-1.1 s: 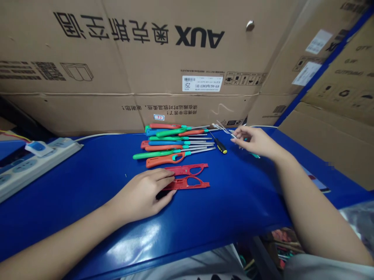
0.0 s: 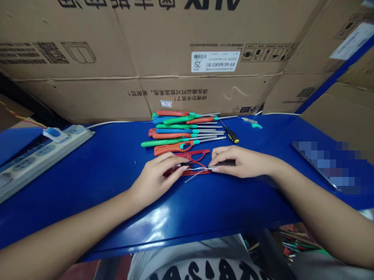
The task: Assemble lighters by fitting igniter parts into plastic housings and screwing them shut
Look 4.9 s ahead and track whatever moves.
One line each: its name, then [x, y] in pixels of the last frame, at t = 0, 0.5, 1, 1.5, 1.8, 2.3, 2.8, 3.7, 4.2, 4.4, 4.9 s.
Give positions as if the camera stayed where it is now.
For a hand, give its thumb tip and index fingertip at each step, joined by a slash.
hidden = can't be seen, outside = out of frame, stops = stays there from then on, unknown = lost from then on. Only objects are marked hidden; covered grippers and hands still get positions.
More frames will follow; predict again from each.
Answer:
left hand: [185, 168]/[189, 163] [185, 168]/[192, 165] [185, 171]/[191, 169] [185, 172]/[190, 169] [183, 172]/[189, 170] [181, 177]/[186, 173] [181, 185]/[180, 176] [176, 184]/[190, 179] stops
right hand: [214, 172]/[209, 174] [215, 172]/[217, 173] [213, 171]/[217, 175] [213, 174]/[221, 179] [207, 171]/[216, 172] [206, 171]/[206, 168] [200, 182]/[195, 179] [202, 173]/[199, 175] [200, 175]/[200, 175] [199, 175]/[201, 176] [199, 174]/[204, 175]

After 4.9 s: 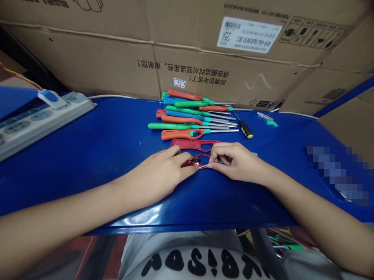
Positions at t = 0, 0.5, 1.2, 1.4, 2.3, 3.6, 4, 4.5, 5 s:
metal nozzle tube with igniter wires and green tip: [217, 162] [217, 162] [216, 162] [216, 162] [216, 163] [220, 166] [220, 164] [224, 162] [223, 162]
left hand: [183, 173]/[197, 168] [184, 173]/[198, 168] [184, 174]/[196, 169] [186, 173]/[197, 169] [186, 172]/[203, 166] [185, 176]/[206, 166] [184, 176]/[207, 167] [190, 170]/[197, 168] [189, 172]/[199, 172]
right hand: [209, 165]/[214, 166] [208, 164]/[211, 165] [208, 164]/[211, 167] [209, 164]/[211, 166] [210, 164]/[212, 166] [225, 171]/[218, 173] [225, 166]/[221, 171] [218, 174]/[206, 172] [216, 172]/[207, 171]

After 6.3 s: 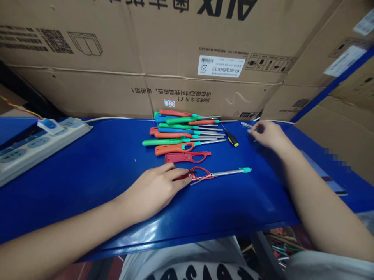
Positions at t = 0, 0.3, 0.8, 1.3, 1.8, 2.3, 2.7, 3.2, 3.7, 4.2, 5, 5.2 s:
red lighter housing half (base): [188, 177] [188, 176] [188, 178] [188, 178] [184, 179] [182, 181] [182, 182] [184, 179] [192, 180] [193, 181] [187, 184] [189, 185]
small green plastic trigger: [256, 130] [232, 139] [221, 158] [218, 156] [197, 174] [192, 178] [191, 178] [195, 178] [202, 178] stops
small clear gas tank: [247, 126] [247, 126] [247, 126] [247, 126] [247, 126] [247, 126] [247, 126] [247, 126] [248, 126] [228, 130] [185, 163] [180, 159]
left hand: [181, 185]/[194, 179] [181, 186]/[191, 180] [183, 183]/[192, 175] [186, 182]/[193, 174] [185, 183]/[190, 178] [185, 184]/[189, 179] [184, 185]/[189, 179] [185, 188]/[198, 174] [191, 189]/[200, 178] [192, 177]/[199, 160] [193, 168]/[192, 163] [188, 161]/[184, 170]
right hand: [247, 133]/[252, 132] [224, 144]/[226, 139] [214, 163]/[216, 161] [221, 161]/[225, 155] [206, 177]/[204, 179] [202, 181]/[202, 184] [206, 182]/[204, 185] [198, 194]/[204, 185] [245, 129]/[248, 123] [226, 130]/[229, 133] [208, 185]/[201, 183] [209, 187]/[202, 189]

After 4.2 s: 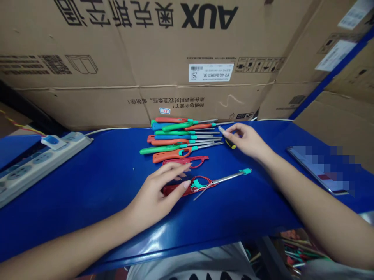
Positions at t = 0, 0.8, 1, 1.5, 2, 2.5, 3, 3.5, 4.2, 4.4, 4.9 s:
small clear gas tank: [224, 132] [178, 170] [172, 167] [184, 179] [181, 177] [181, 180] [181, 181] [182, 183] [185, 182] stops
left hand: [187, 183]/[194, 166] [187, 175]/[187, 170] [181, 168]/[179, 176] [188, 179]/[190, 184] [189, 180]/[187, 176] [190, 182]/[190, 178] [190, 183]/[190, 179] [191, 185]/[192, 181] stops
right hand: [222, 133]/[225, 135] [205, 190]/[198, 188] [207, 193]/[200, 194] [206, 192]/[200, 195] [198, 179]/[199, 178] [198, 177]/[199, 178] [199, 177]/[199, 178] [198, 179]/[200, 180] [194, 175]/[200, 177] stops

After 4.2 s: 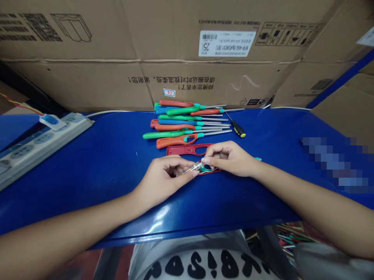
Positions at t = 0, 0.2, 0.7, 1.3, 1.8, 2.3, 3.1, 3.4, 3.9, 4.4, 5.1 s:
small clear gas tank: [192, 169] [190, 170] [191, 169] [191, 171] [189, 169] [190, 167] [183, 177] [182, 176] [182, 177] stops
left hand: [198, 172]/[197, 169] [198, 173]/[197, 170] [198, 172]/[197, 169] [198, 174]/[198, 171] [198, 173]/[197, 168] [198, 170]/[196, 168] [189, 182]/[189, 175] [188, 178]/[191, 178] [189, 179]/[193, 177] stops
right hand: [201, 163]/[206, 165] [200, 166]/[206, 167] [200, 165]/[206, 166] [200, 167]/[204, 168] [198, 164]/[206, 168] [198, 162]/[204, 165] [205, 147]/[206, 153] [203, 155]/[203, 160] [203, 173]/[195, 175] [203, 175]/[194, 176] [206, 181]/[193, 183]

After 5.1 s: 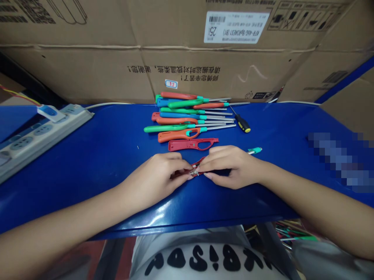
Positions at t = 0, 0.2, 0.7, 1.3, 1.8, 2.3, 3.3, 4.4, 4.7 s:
red lighter housing half (base): [194, 170] [194, 170] [194, 169] [195, 167] [195, 165] [198, 165] [198, 165] [201, 162] [201, 162]
red lighter housing half (cover): [192, 145] [192, 145] [192, 145] [192, 145] [192, 145] [192, 145] [192, 144] [203, 146] [202, 150]
metal nozzle tube with igniter wires and green tip: [226, 160] [226, 160] hidden hidden [227, 160] [230, 158] [239, 160] stops
small clear gas tank: [183, 173] [183, 173] [184, 173] hidden hidden [187, 171] [186, 169] [189, 165] [189, 165]
left hand: [191, 174]/[197, 173] [191, 175]/[198, 175] [189, 175]/[194, 173] [193, 180]/[208, 171] [192, 177]/[206, 171] [188, 171]/[194, 170] [186, 172]/[190, 171] [187, 158]/[197, 141] [188, 160]/[192, 147]
right hand: [209, 176]/[196, 178] [210, 175]/[198, 174] [213, 167]/[214, 169] [213, 166]/[210, 171] [217, 164]/[216, 169] [223, 161]/[225, 164] [217, 148]/[209, 145] [217, 135]/[220, 136] [215, 143]/[206, 142]

